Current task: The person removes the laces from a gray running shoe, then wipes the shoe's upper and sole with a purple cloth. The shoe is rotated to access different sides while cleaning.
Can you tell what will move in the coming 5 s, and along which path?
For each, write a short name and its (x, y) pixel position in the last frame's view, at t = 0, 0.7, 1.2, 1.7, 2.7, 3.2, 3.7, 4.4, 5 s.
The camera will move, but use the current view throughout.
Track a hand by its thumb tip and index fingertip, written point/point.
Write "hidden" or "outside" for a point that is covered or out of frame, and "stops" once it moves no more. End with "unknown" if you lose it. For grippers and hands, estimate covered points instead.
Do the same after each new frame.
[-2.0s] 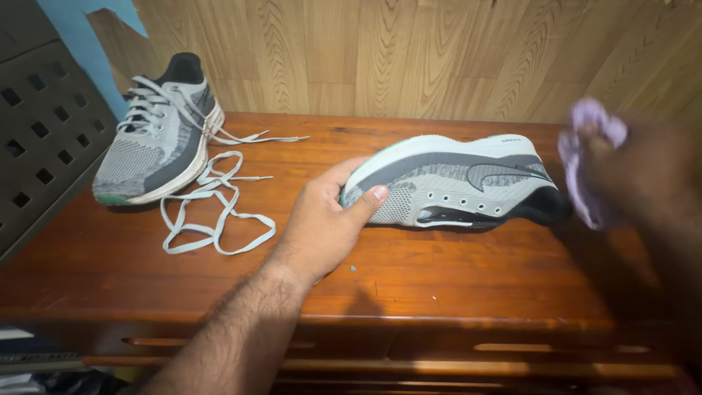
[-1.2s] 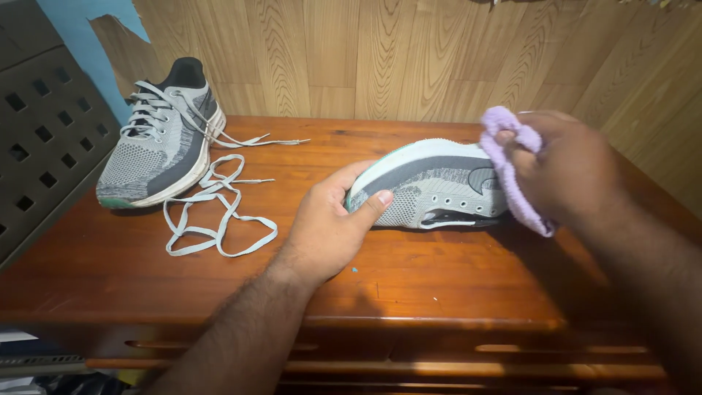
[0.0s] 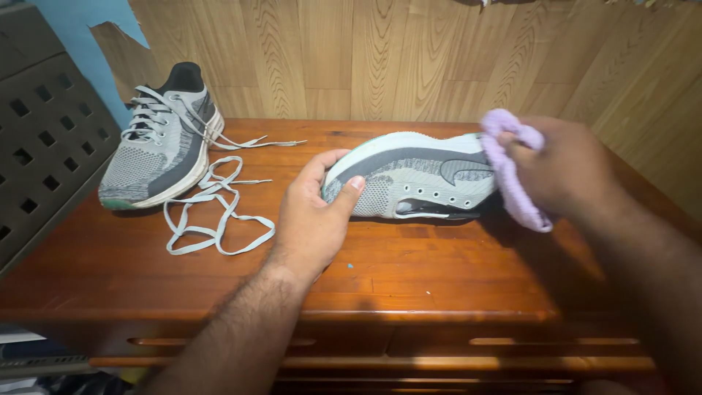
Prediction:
gray running shoe without laces: (422, 177) (425, 171) (413, 175) (402, 164) (396, 162) (424, 152) (399, 161) (394, 162) (414, 173)
purple cloth: (511, 169) (562, 193) (560, 195) (552, 196) (513, 193) (375, 186) (484, 174) (474, 173) (527, 181)
left hand: (361, 180)/(353, 158) (333, 147)/(340, 155) (373, 199)/(324, 153) (365, 194)/(328, 157) (332, 171)/(303, 159) (349, 186)/(321, 166) (358, 190)/(328, 167) (349, 187)/(326, 163) (345, 203)/(332, 152)
right hand: (503, 143)/(507, 138) (573, 160)/(555, 161) (571, 159)/(551, 161) (566, 160)/(549, 160) (503, 165)/(511, 146) (379, 196)/(353, 159) (491, 161)/(488, 122) (475, 150)/(484, 128) (552, 146)/(530, 144)

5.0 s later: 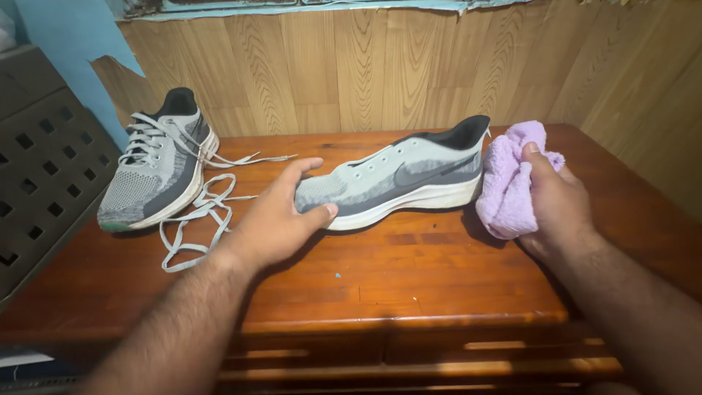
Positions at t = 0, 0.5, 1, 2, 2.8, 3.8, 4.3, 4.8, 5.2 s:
gray running shoe without laces: (397, 179) (349, 184) (342, 184) (341, 180) stops
purple cloth: (511, 181) (499, 188) (500, 183) (454, 246) (449, 214) (447, 218) (420, 263) (444, 209) (422, 261)
left hand: (330, 211)/(318, 162) (464, 192)/(425, 158) (453, 170)/(414, 182) (431, 162)/(420, 165) (426, 158)/(420, 168) (425, 160)/(420, 166) (428, 149)/(415, 153) stops
right hand: (533, 146)/(513, 144) (511, 149)/(493, 154) (520, 144)/(492, 149) (437, 233)/(442, 202) (445, 199)/(442, 186) (443, 202)/(445, 191) (417, 258)/(413, 234) (442, 195)/(444, 183) (413, 256)/(412, 228)

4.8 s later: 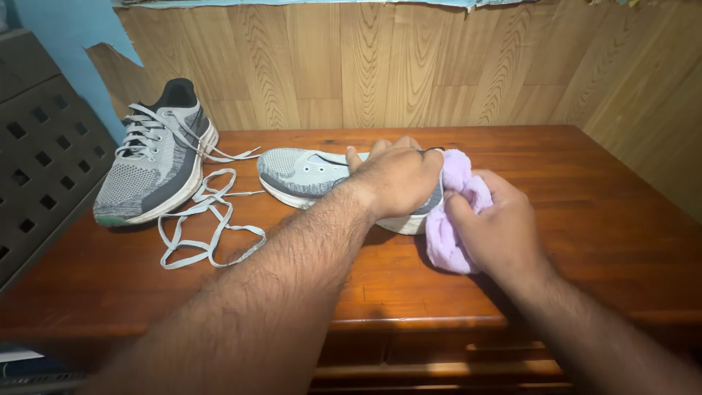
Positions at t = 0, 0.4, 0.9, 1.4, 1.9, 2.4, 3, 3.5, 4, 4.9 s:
purple cloth: (452, 212) (430, 264) (476, 181) (459, 210) (501, 211) (458, 215) (498, 201) (464, 207) (467, 266) (467, 232)
right hand: (450, 197)/(452, 186) (421, 259)/(420, 230) (483, 160)/(479, 148) (454, 191)/(449, 187) (506, 189)/(499, 188) (454, 202)/(455, 187) (512, 187)/(505, 177) (464, 186)/(459, 188) (462, 242)/(451, 230) (461, 215)/(456, 204)

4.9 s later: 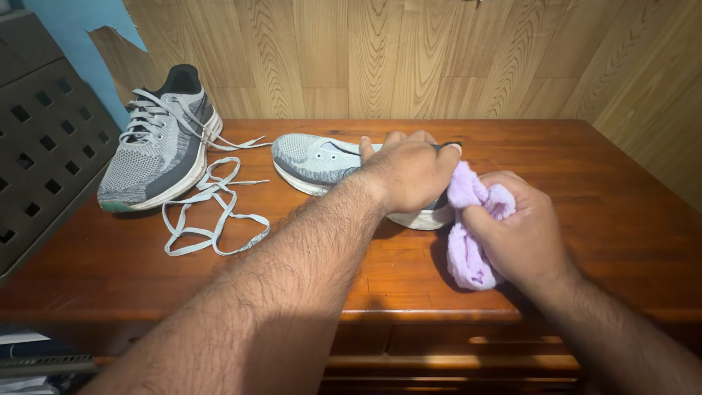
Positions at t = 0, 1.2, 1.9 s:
purple cloth: (472, 226) (486, 243) (478, 220)
right hand: (466, 209)/(461, 197) (490, 213)/(479, 204) (474, 208)/(465, 196)

